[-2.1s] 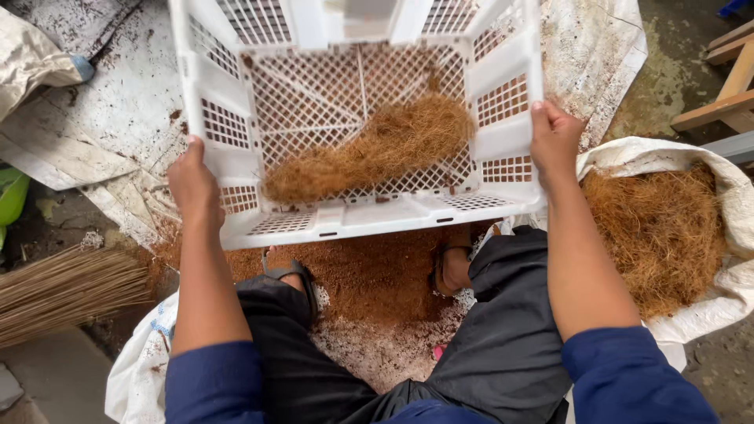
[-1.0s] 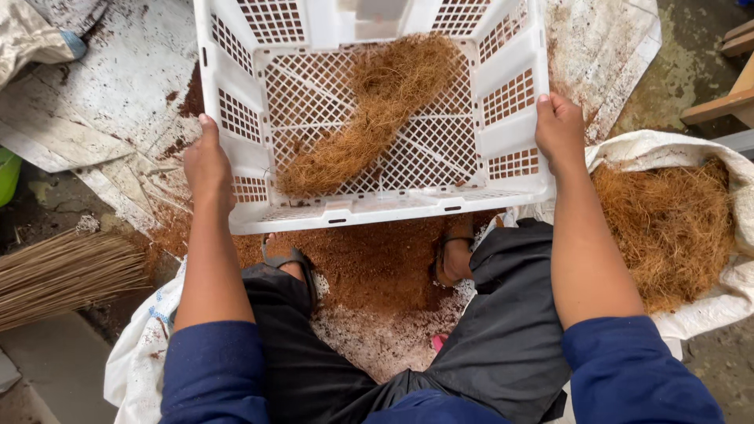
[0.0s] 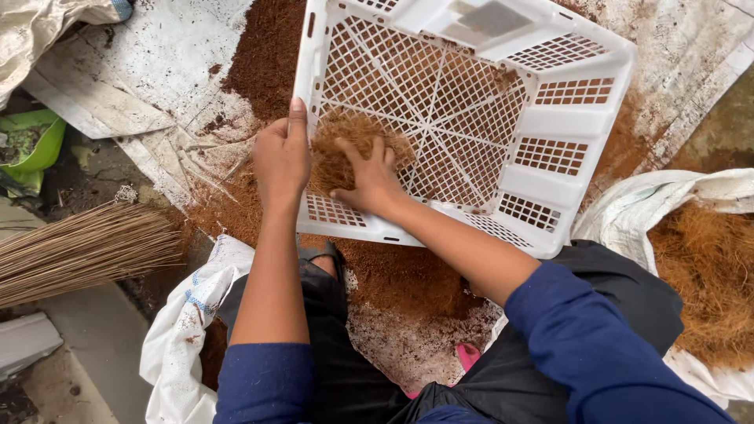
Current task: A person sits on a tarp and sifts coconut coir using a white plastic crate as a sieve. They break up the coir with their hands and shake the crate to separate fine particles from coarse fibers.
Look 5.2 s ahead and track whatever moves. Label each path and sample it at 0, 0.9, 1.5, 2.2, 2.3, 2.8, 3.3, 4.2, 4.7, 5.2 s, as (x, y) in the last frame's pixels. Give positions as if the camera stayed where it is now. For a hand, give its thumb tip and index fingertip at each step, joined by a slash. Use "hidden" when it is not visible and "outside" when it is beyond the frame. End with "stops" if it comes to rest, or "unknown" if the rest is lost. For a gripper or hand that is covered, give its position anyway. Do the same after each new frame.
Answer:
white plastic crate: (445, 124) (409, 117) (416, 125) stops
clump of coarse coir fibers: (357, 147) (642, 123) outside outside outside hidden hidden hidden hidden hidden
left hand: (297, 105)/(312, 155) (306, 110)/(249, 112) (739, 351)/(640, 357) (630, 333)/(621, 354) (632, 340)/(618, 362) (660, 326)/(644, 350) (384, 186)/(374, 192) (342, 170)/(334, 180) (375, 166)/(361, 176) (374, 163)/(360, 175)
right hand: (330, 204)/(340, 151) (569, 116)/(601, 76) (706, 267)/(726, 261) (634, 301)/(657, 265) (637, 308)/(662, 275) (745, 319)/(743, 283) (482, 124)/(490, 101) (368, 161)/(360, 157) (502, 99)/(491, 107) outside

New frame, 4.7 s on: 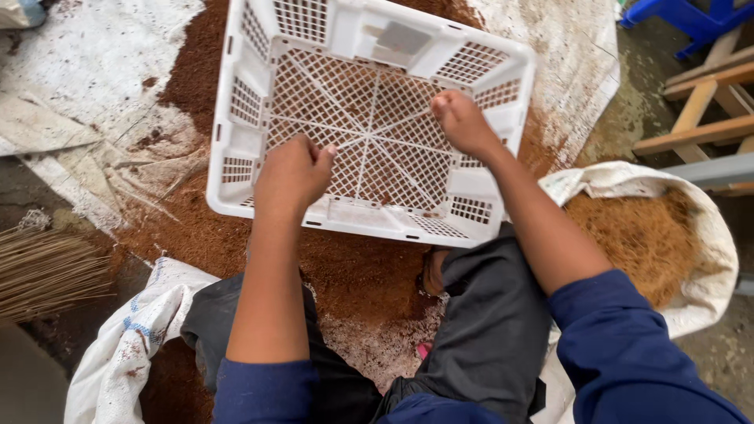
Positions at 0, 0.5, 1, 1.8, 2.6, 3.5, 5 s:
white plastic crate: (371, 127) (371, 127) (377, 143) (380, 137) (380, 142) (378, 145) (384, 134)
dark gray slide sandal: (281, 281) (281, 281) (281, 281) (352, 269) (350, 245) (341, 286) (334, 339)
left hand: (336, 162)/(322, 173) (333, 161)/(321, 173) (270, 206)/(270, 209) (405, 308)/(349, 275) (394, 286)/(369, 288) (378, 307)/(344, 286) (229, 212)/(195, 211)
right hand: (442, 105)/(433, 112) (653, 224)/(669, 192) (404, 243)/(393, 206) (416, 206)/(415, 188) (429, 201)/(418, 184) (424, 196)/(419, 182) (492, 218)/(485, 201)

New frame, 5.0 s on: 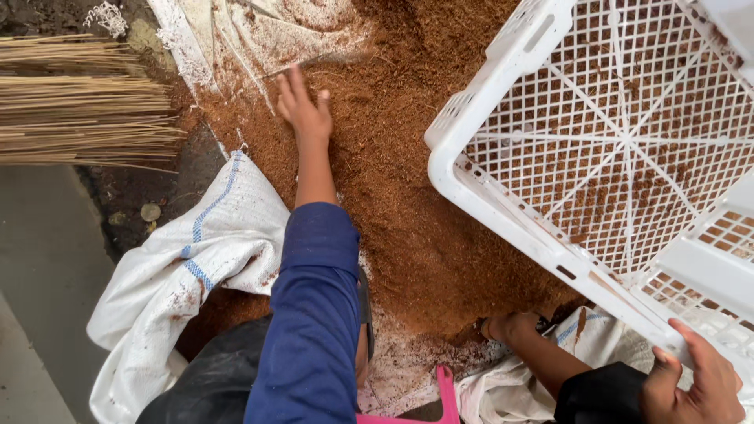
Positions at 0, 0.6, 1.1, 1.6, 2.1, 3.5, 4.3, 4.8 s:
small handful of brown coir: hidden (346, 102) (299, 3) (538, 13) (593, 57) (716, 120) (651, 141) (651, 141)
left hand: (324, 90)/(287, 60) (354, 108)/(356, 102) outside/(326, 7) (668, 103)/(648, 100) (716, 101)/(642, 149) outside outside (342, 325)/(320, 244)
right hand: (668, 355)/(679, 332) (650, 335)/(659, 318) (616, 312)/(623, 295) (566, 331)/(572, 299) (608, 337)/(599, 307) outside outside/(753, 255) outside

